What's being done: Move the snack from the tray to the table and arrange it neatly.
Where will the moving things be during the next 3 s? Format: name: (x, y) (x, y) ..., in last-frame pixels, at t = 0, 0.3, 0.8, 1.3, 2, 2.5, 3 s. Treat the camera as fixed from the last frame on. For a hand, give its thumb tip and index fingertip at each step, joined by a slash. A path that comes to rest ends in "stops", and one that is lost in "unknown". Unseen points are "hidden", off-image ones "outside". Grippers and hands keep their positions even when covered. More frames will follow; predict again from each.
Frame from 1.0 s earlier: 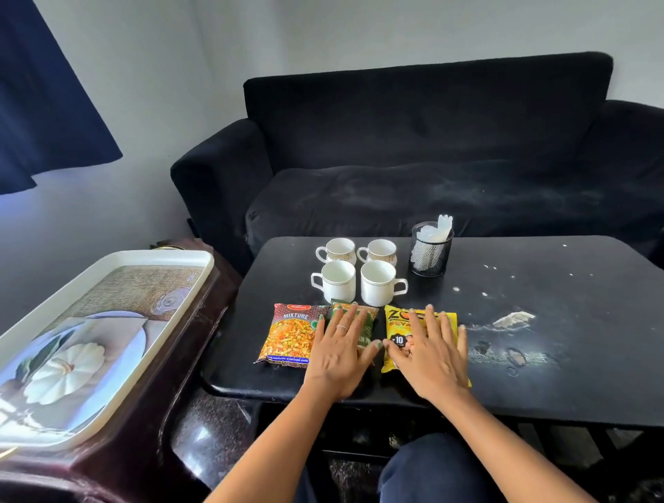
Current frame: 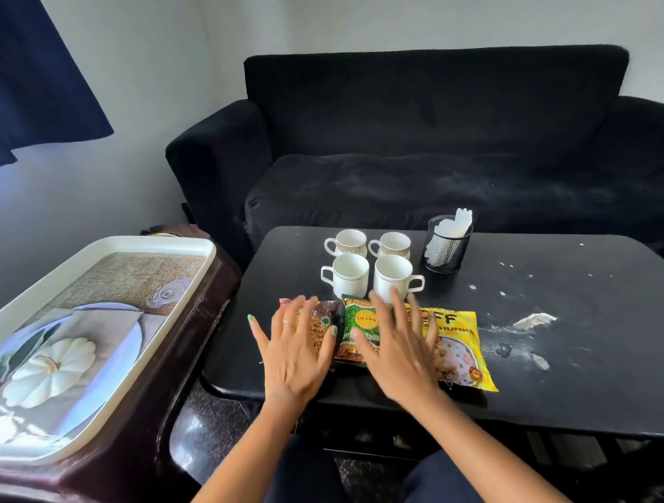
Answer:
left hand: (331, 324)/(316, 297) (356, 273)/(330, 242) (358, 271)/(341, 247) (354, 286)/(341, 249) (380, 336)/(373, 306) (379, 337)/(369, 307) (383, 329)/(373, 312)
right hand: (354, 328)/(372, 290) (376, 277)/(396, 246) (377, 278)/(390, 249) (396, 298)/(411, 268) (399, 330)/(408, 306) (402, 333)/(408, 308) (400, 331)/(402, 312)

